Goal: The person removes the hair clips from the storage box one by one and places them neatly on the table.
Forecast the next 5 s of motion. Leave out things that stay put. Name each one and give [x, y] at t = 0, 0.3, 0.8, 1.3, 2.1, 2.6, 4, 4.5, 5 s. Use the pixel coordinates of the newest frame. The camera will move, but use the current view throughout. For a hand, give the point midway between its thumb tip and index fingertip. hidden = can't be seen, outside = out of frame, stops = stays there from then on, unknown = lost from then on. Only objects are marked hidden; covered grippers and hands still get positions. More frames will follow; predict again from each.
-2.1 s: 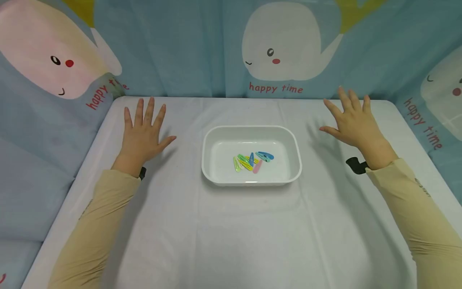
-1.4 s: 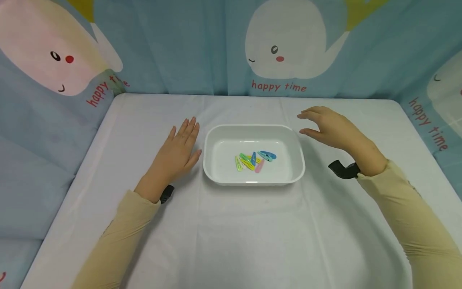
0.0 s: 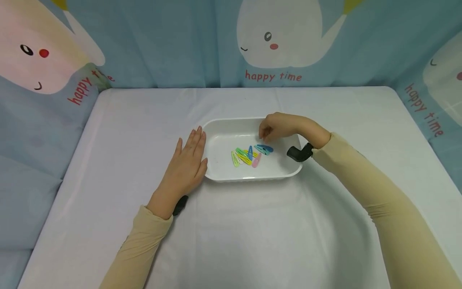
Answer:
blue hair clip: [266, 148] [266, 148] [265, 149] [264, 143] [274, 132] [284, 126] [299, 126] stops
right hand: [259, 141] [261, 144] [257, 150] [259, 140] [271, 129] [282, 124] [297, 123] [295, 127] [298, 128]

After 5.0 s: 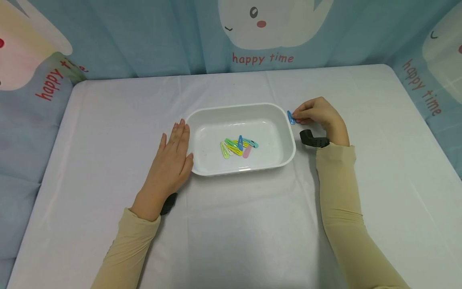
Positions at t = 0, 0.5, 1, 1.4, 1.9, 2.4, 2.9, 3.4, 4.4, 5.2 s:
right hand: [290, 116] [292, 115] [293, 109] [292, 102] [279, 103] [262, 113] [250, 122] [236, 126] [242, 138] [244, 141]

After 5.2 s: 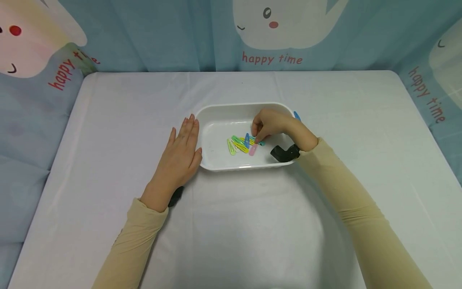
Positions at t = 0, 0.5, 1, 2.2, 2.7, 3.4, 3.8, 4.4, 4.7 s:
turquoise hair clip: [258, 140] [258, 140] [258, 137] [260, 127] [269, 123] [283, 115] [289, 112] [295, 110] [299, 108]
right hand: [252, 139] [252, 140] [253, 135] [256, 125] [266, 120] [280, 112] [287, 110] [293, 106] [297, 104]

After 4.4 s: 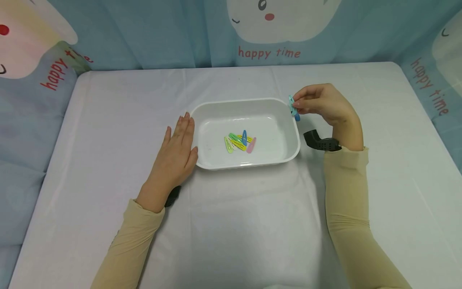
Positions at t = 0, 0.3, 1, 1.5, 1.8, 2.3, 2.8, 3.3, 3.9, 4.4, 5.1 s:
turquoise hair clip: [292, 106] [296, 104] [303, 102] [303, 104] [303, 106] [303, 110] stops
right hand: [290, 102] [294, 100] [301, 99] [302, 101] [301, 103] [301, 107] [300, 109] [300, 110] [303, 109] [304, 108] [306, 102]

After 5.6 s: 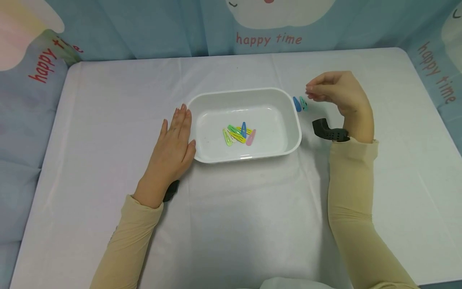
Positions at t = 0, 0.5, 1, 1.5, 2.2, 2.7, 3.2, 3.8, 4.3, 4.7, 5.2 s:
right hand: [305, 86] [302, 86] [288, 93] [272, 102] [257, 112] [248, 123] [250, 134] [247, 133] [244, 134] [245, 132] [247, 126]

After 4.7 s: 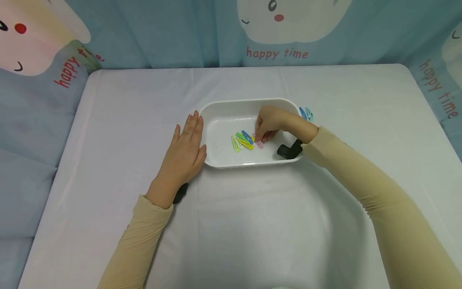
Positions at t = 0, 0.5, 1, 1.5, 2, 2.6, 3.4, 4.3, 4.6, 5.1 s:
pink hair clip: [258, 141] [260, 136] [261, 128] [269, 120] [284, 117] [296, 112] [310, 106] [317, 105] [317, 108] [317, 112]
right hand: [253, 138] [255, 133] [256, 124] [264, 117] [282, 114] [293, 109] [307, 102] [316, 101] [317, 104] [315, 108]

